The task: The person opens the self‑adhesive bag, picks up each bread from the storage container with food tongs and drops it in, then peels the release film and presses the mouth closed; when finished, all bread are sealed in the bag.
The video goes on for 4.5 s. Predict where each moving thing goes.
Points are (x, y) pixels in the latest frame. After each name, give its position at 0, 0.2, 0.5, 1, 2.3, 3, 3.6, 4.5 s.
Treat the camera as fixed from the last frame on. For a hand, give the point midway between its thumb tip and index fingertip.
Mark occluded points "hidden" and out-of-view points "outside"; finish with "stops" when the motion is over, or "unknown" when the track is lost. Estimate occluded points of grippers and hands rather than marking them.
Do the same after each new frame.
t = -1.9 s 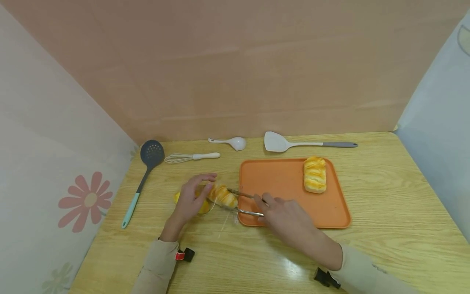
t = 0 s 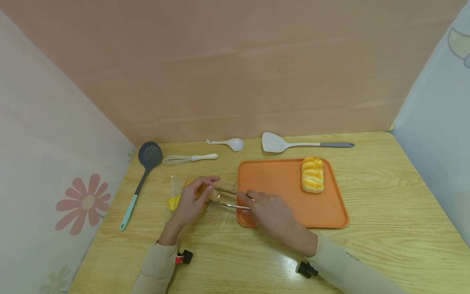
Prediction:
long striped bread roll: (202, 189) (200, 186) (197, 186) hidden (191, 191) (191, 191) (191, 191) hidden

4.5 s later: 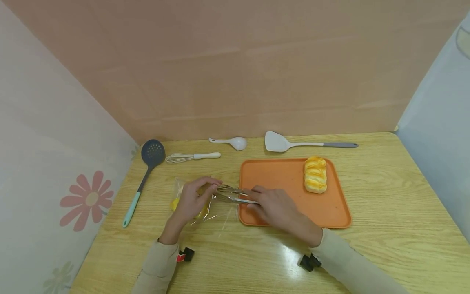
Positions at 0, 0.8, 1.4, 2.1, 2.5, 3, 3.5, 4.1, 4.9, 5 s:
metal food tongs: (251, 198) (248, 199) (246, 200) (248, 204) (247, 201) (250, 201) (255, 199) (285, 194) (350, 189) (360, 190)
clear self-adhesive plastic bag: (201, 203) (202, 204) (201, 205) (201, 205) (201, 204) (201, 204) (202, 203) (204, 197) (203, 193) (203, 193)
long striped bread roll: hidden hidden (190, 196) (191, 194) (191, 193) (192, 195) (194, 193) (197, 187) (198, 182) (197, 182)
yellow croissant: (189, 209) (189, 215) (189, 214) (188, 214) (188, 212) (189, 212) (190, 210) (193, 204) (193, 199) (192, 199)
left hand: (221, 187) (222, 188) (223, 188) (226, 191) (224, 190) (215, 181) (209, 179) (211, 174) (210, 167) (208, 167)
right hand: (247, 203) (244, 204) (243, 204) (242, 205) (243, 204) (244, 202) (247, 202) (285, 197) (359, 194) (367, 193)

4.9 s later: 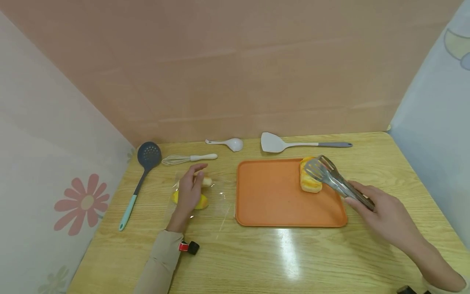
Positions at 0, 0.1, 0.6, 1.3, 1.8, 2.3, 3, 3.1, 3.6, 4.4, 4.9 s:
metal food tongs: (345, 188) (354, 189) (356, 199) (353, 200) (352, 201) (352, 200) (344, 205) (340, 206) (311, 207) (284, 201) (279, 195)
rectangular orange-glazed bread: (311, 175) (311, 175) (311, 175) (310, 174) (309, 175) (308, 175) (298, 180) (295, 180) (265, 189) (240, 193) (234, 190)
left hand: (206, 168) (205, 168) (203, 168) (218, 189) (221, 193) (220, 195) (215, 191) stops
right hand: (354, 193) (361, 192) (364, 201) (359, 202) (358, 202) (357, 202) (350, 204) (346, 205) (315, 207) (286, 203) (278, 198)

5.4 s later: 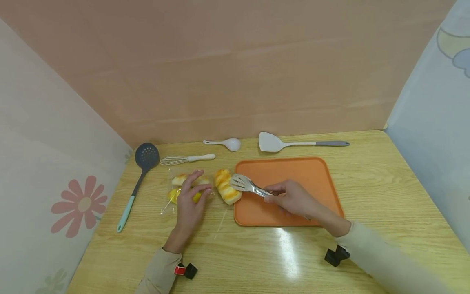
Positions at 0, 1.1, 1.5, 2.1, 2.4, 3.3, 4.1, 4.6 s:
rectangular orange-glazed bread: (228, 187) (220, 196) (224, 187) stops
left hand: (213, 189) (213, 190) (213, 189) (210, 203) (215, 209) stops

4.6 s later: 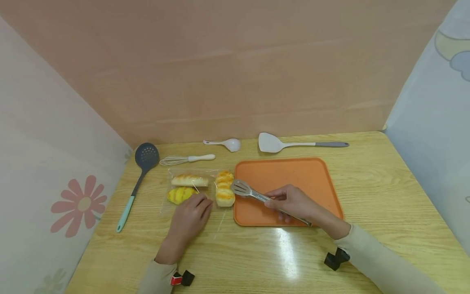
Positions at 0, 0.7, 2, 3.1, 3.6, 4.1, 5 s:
metal food tongs: (268, 202) (266, 203) (264, 204) (263, 203) (263, 203) (260, 201) (258, 203)
rectangular orange-glazed bread: (224, 189) (224, 191) (222, 190) (221, 192) (221, 193) (216, 196) (216, 196)
left hand: (214, 206) (211, 204) (209, 188) (220, 181) stops
right hand: (268, 202) (265, 207) (262, 206) (262, 207) (262, 206) (258, 206) (256, 206)

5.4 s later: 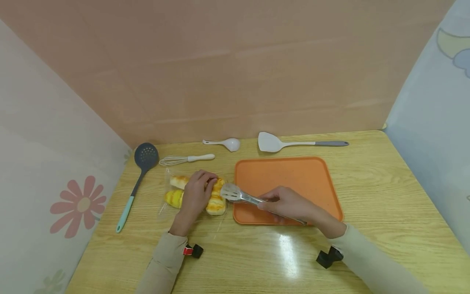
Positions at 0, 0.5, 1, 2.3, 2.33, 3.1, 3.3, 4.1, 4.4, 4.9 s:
metal food tongs: (261, 203) (275, 201) (297, 197) (358, 190) (360, 190) (386, 190) (385, 191) (389, 196) stops
clear self-adhesive plastic bag: (195, 195) (195, 195) (195, 195) (194, 194) (194, 194) (195, 183) (192, 179) (191, 171) (196, 170) (202, 173)
long striped bread roll: (187, 183) (187, 183) (187, 183) (184, 184) (184, 184) hidden hidden (190, 174) (193, 176) (199, 179)
rectangular orange-glazed bread: (216, 197) (216, 196) (216, 196) (214, 194) (214, 194) (204, 178) (195, 169) (187, 158) (193, 158) (199, 160)
yellow croissant: (181, 198) (181, 198) (181, 198) (181, 201) (182, 201) (188, 195) (189, 191) (202, 184) (207, 185) (212, 187)
left hand: (219, 180) (218, 178) (216, 175) (215, 177) (215, 177) (191, 163) (180, 159) (167, 159) (173, 159) (180, 159)
right hand: (260, 206) (276, 203) (299, 200) (368, 191) (370, 190) (394, 193) (395, 192) (356, 175) (304, 183) (241, 175)

